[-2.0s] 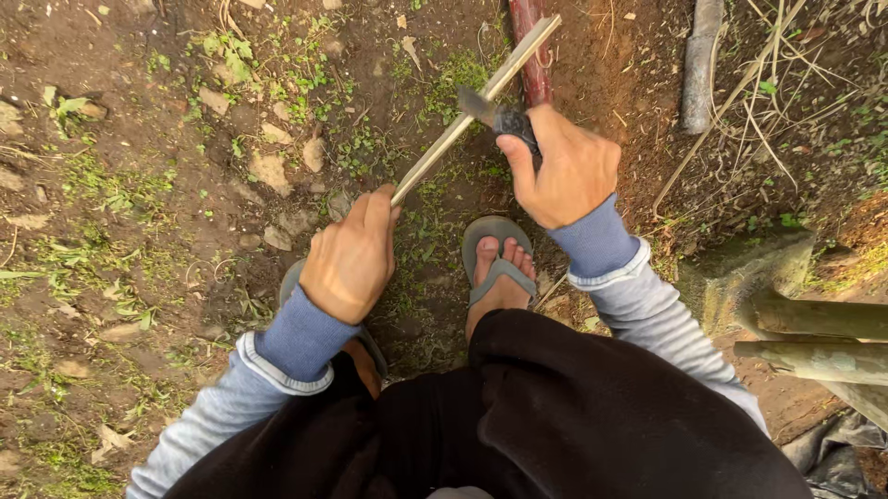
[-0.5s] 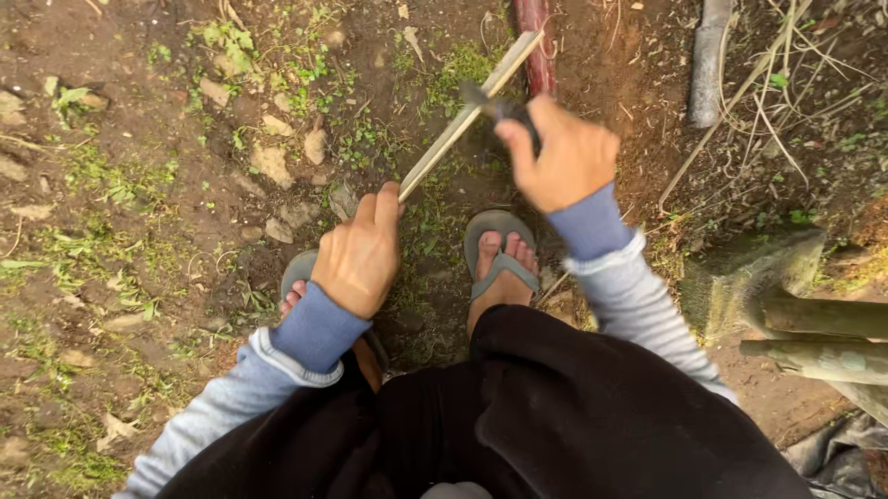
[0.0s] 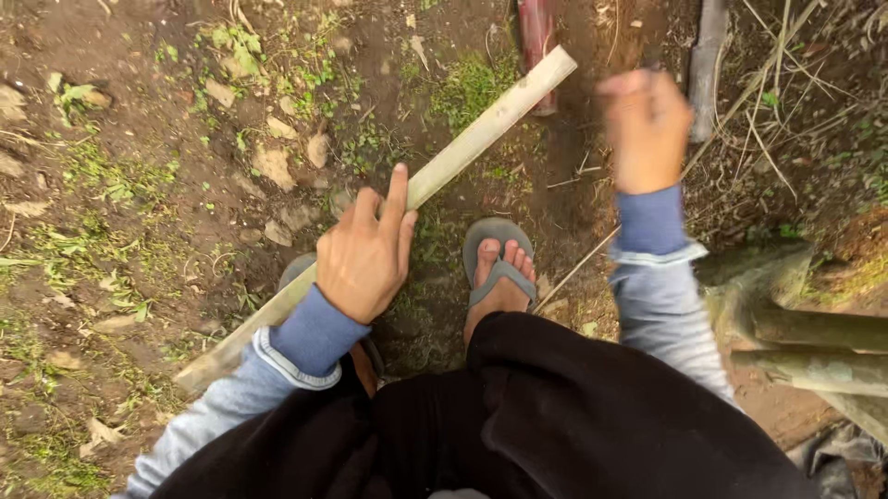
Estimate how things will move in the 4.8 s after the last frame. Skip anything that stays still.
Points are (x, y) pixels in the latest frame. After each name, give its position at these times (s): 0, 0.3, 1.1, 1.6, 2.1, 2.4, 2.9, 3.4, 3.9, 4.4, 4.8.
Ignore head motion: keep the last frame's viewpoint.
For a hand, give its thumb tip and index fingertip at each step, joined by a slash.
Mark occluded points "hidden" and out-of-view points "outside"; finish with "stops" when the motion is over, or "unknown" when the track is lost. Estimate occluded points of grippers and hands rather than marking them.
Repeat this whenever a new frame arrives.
thin pale bamboo strip: (395, 208) (411, 204) (419, 193) (423, 198) (419, 214) (430, 227) (417, 187) (421, 188) (412, 199) (409, 189) (404, 185)
black utility knife with red end: (649, 80) (580, 93) (493, 135) (623, 33) (611, 69) (564, 113) (499, 174) (504, 137) (550, 96) (599, 53) (556, 79)
left hand: (407, 210)/(392, 159) (415, 227)/(404, 178) (397, 218)/(408, 221) (400, 233)/(414, 223) (397, 236)/(422, 233) (401, 243)/(415, 239) (407, 220)/(404, 200) (406, 227)/(401, 205) (398, 234)/(392, 206) (402, 221)/(389, 194) (398, 217)/(383, 188)
right hand: (643, 73)/(620, 88) (556, 86)/(547, 99) (495, 132)/(519, 133) (617, 56)/(622, 53) (589, 79)/(617, 91) (647, 37)/(661, 48) (490, 180)/(516, 174) (514, 121)/(535, 111) (675, 6)/(650, 45) (613, 61)/(569, 83) (553, 92)/(535, 106)

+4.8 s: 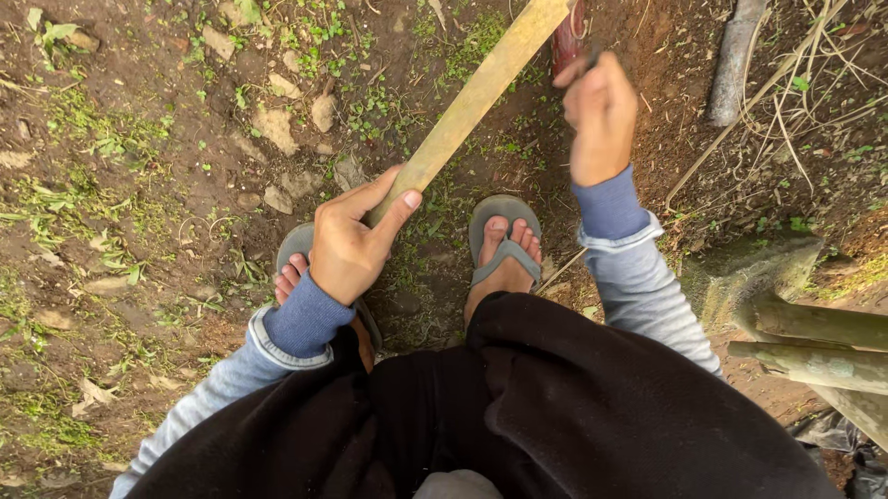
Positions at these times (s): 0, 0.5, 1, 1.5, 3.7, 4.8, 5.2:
thin pale bamboo strip: (422, 166) (428, 167) (432, 163) (440, 154) hidden hidden hidden
black utility knife with red end: (590, 67) (525, 109) (610, 54) (598, 35) (563, 138) (586, 116) (586, 116)
machete with grey handle: (745, 19) (745, 19) (745, 19) (745, 19) (745, 19) outside (511, 31)
wide green bamboo slat: hidden hidden hidden hidden hidden (75, 129) (106, 145)
left hand: (414, 199)/(399, 168) (415, 203)/(404, 176) (402, 187)/(432, 186) (397, 179)/(434, 189) unknown
right hand: (587, 79)/(562, 93) (531, 80)/(560, 90) (584, 59)/(560, 67) (550, 31)/(564, 20) (535, 118)/(544, 131) (747, 43)/(771, 31) (507, 85)/(520, 80)

